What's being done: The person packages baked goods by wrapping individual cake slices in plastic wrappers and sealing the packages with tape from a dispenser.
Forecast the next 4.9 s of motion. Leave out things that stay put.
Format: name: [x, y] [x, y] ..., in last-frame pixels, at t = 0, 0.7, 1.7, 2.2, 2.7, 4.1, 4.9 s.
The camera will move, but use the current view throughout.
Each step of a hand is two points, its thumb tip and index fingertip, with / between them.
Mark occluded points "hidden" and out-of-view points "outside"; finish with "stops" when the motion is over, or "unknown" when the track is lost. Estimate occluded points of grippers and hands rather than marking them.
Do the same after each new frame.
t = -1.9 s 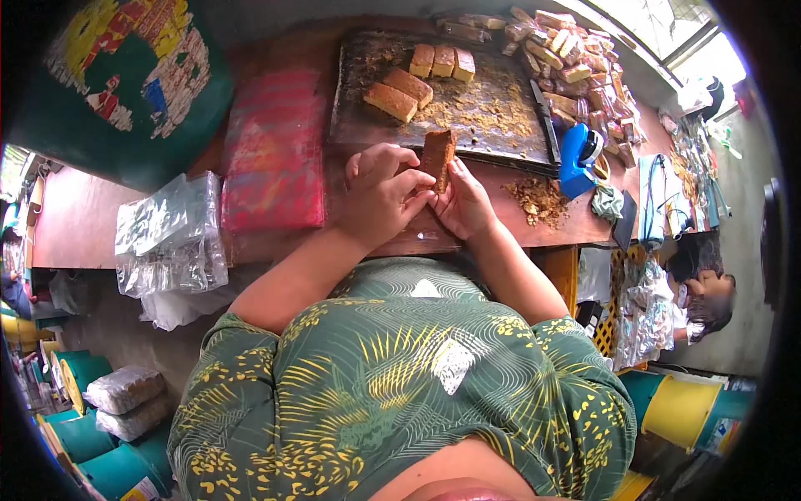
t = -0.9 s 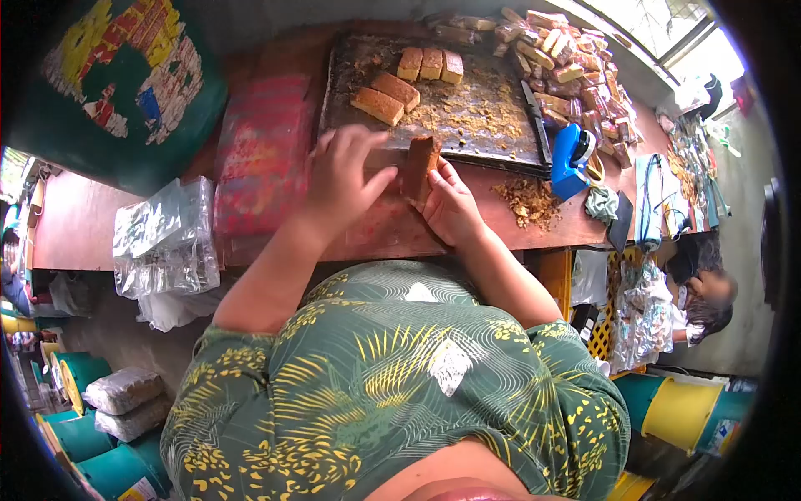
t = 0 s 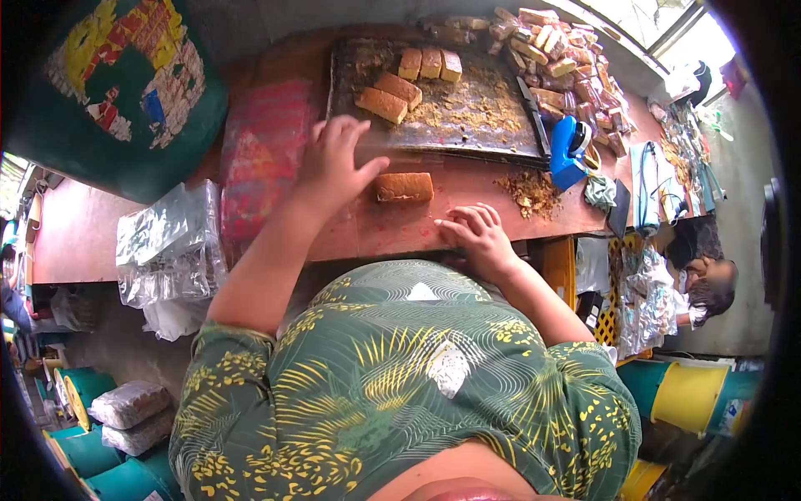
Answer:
golden-brown cake slice: [404, 188] [404, 188] [417, 188] [414, 190] [409, 190] [399, 203] [422, 194]
clear plastic wrapper with red print: [398, 209] [405, 186] [419, 184] [414, 187] [410, 187] [397, 202] [423, 193]
left hand: [383, 164]/[367, 125] [414, 186]/[414, 144] [407, 186]/[417, 147] [400, 187]/[407, 164] [378, 175]/[382, 162] [362, 216]/[359, 214] [405, 198]/[418, 167]
right hand: [450, 255]/[438, 221] [425, 183]/[424, 172] [429, 193]/[428, 182] [426, 193]/[424, 181] [442, 182]/[442, 177] [440, 205]/[433, 200] [432, 229]/[427, 223]

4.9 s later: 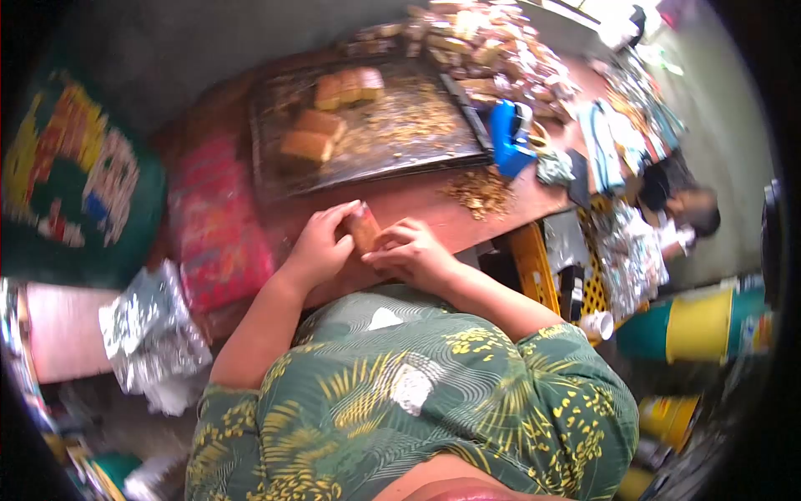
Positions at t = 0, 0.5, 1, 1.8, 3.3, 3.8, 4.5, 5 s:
golden-brown cake slice: [363, 229] [369, 233] [370, 234] [372, 237] [375, 250] [328, 138] hidden hidden
golden-brown cake slice: [307, 147] [307, 147] [307, 147] [307, 147] [307, 147] [307, 147] [356, 154] [429, 174]
clear plastic wrapper with red print: [363, 229] [369, 233] [370, 234] [372, 237] [375, 250] [328, 138] hidden hidden
left hand: [349, 236]/[354, 202] [381, 262]/[363, 205] [379, 257]/[365, 208] [357, 248]/[361, 212] [378, 260]/[368, 239] [230, 210]/[213, 210] [221, 208]/[217, 213] [210, 211]/[213, 214]
right hand: [381, 262]/[375, 257] [535, 148]/[539, 138] [526, 165]/[531, 174] [409, 184]/[428, 159] [401, 271]/[400, 255] [312, 143]/[306, 117] [358, 172]/[362, 144] [435, 193]/[441, 171]

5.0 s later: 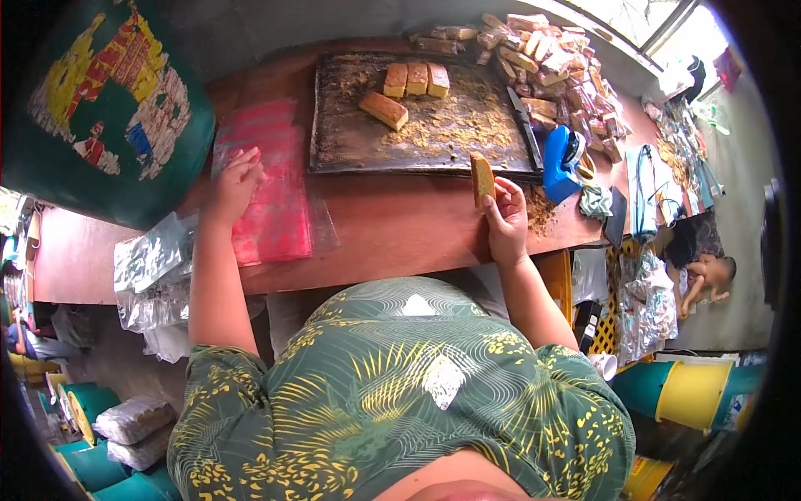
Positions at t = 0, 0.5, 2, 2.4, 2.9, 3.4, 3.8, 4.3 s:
golden-brown cake slice: [482, 180] [488, 179] [406, 220] [414, 226] [411, 220] stops
clear plastic wrapper with red print: [265, 185] [367, 221] [408, 209] [414, 218] stops
left hand: [257, 169]/[258, 173] [403, 219]/[404, 212] [412, 195]/[413, 177] [411, 222]/[425, 189] [370, 213]/[378, 201] [392, 212]/[392, 169] [392, 211]/[392, 174] [390, 219]/[399, 211]
right hand: [484, 199]/[494, 180] [495, 192]/[500, 176] [434, 223]/[440, 215] [423, 228]/[426, 220] [450, 214]/[445, 213] [447, 221]/[441, 214] [448, 223]/[445, 221] [441, 216]/[437, 208]

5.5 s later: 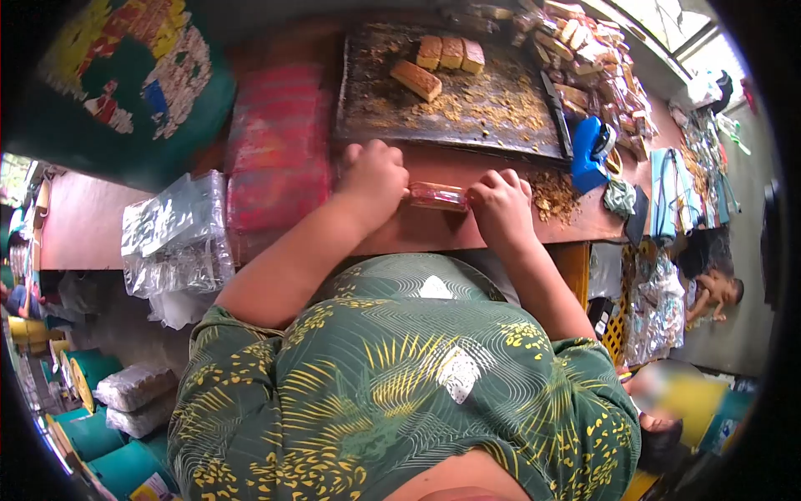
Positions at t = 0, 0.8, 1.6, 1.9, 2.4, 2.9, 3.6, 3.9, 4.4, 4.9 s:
golden-brown cake slice: [438, 197] [437, 196] [447, 202] [446, 201] [445, 196] [456, 211] stops
clear plastic wrapper with red print: [438, 195] [440, 196] [445, 202] [445, 202] [444, 197] [455, 212] stops
left hand: [402, 189]/[398, 187] [447, 226]/[438, 177] [445, 229]/[442, 175] [443, 226]/[441, 173] [430, 215]/[441, 175] [429, 218]/[438, 189] stops
right hand: [478, 199]/[470, 198] [459, 228]/[456, 185] [603, 155]/[592, 164] [595, 180]/[594, 193] [444, 227]/[446, 206] [616, 160]/[626, 149] [608, 126]/[608, 122] [615, 130]/[612, 128] [603, 142]/[609, 132] [612, 174]/[612, 173]

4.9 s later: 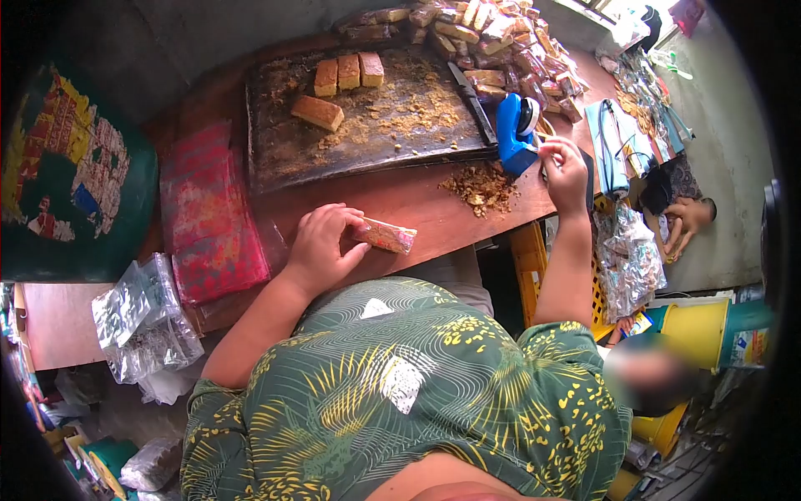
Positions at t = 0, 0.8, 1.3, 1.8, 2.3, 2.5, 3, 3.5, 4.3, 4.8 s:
golden-brown cake slice: [318, 113] [318, 113] [318, 113] [318, 113] [318, 113] [316, 110] [398, 147] [394, 190] [348, 226] [348, 226]
clear plastic wrapper with red print: hidden hidden hidden hidden hidden hidden [214, 199] [359, 245] [344, 245] [359, 218]
left hand: [362, 247]/[358, 222] [360, 247]/[352, 226] [366, 252]/[355, 235] [366, 258]/[349, 235] [220, 204]/[205, 202] [217, 202]/[207, 207] [199, 178]/[199, 172] [350, 251]/[338, 208] [323, 180]/[290, 140] [344, 216]/[349, 178]
right hand: [542, 149]/[542, 148] [527, 160]/[526, 164] [446, 197]/[451, 197] [382, 250]/[393, 224] [386, 88]/[394, 70] [310, 123]/[321, 87] [402, 162]/[407, 140] [403, 210]/[405, 174] [409, 278]/[387, 254] [372, 218]/[379, 209]

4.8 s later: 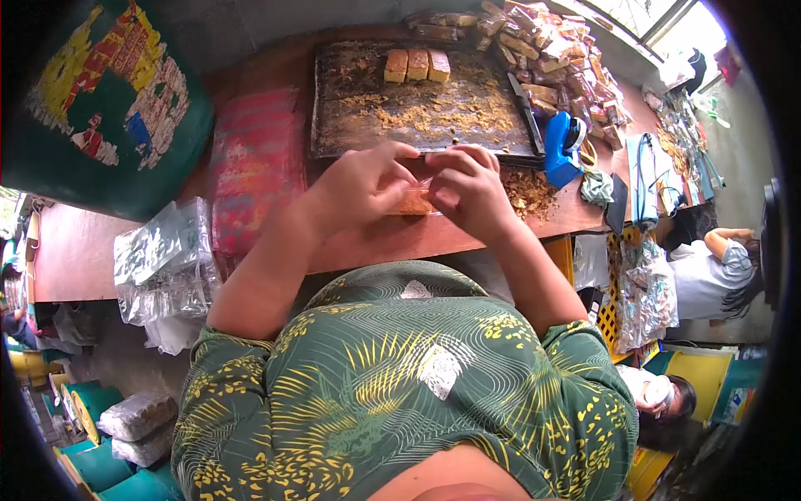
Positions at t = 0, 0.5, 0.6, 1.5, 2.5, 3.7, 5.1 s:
golden-brown cake slice: [411, 202] [417, 209] [414, 207] [410, 209] [427, 184] [424, 215] hidden
clear plastic wrapper with red print: [416, 195] [417, 205] [416, 204] [410, 209] [427, 186] [423, 216] hidden
left hand: [404, 188]/[415, 154] [402, 206]/[411, 167] [392, 200]/[395, 164] [371, 205]/[365, 204] [407, 185]/[413, 173] [425, 243]/[424, 192] [274, 171]/[259, 169]
right hand: [429, 196]/[437, 188] [427, 208]/[431, 200] [432, 203]/[440, 192] [448, 207]/[457, 200] [433, 228]/[455, 181] [571, 177]/[572, 193] [477, 68]/[489, 54]

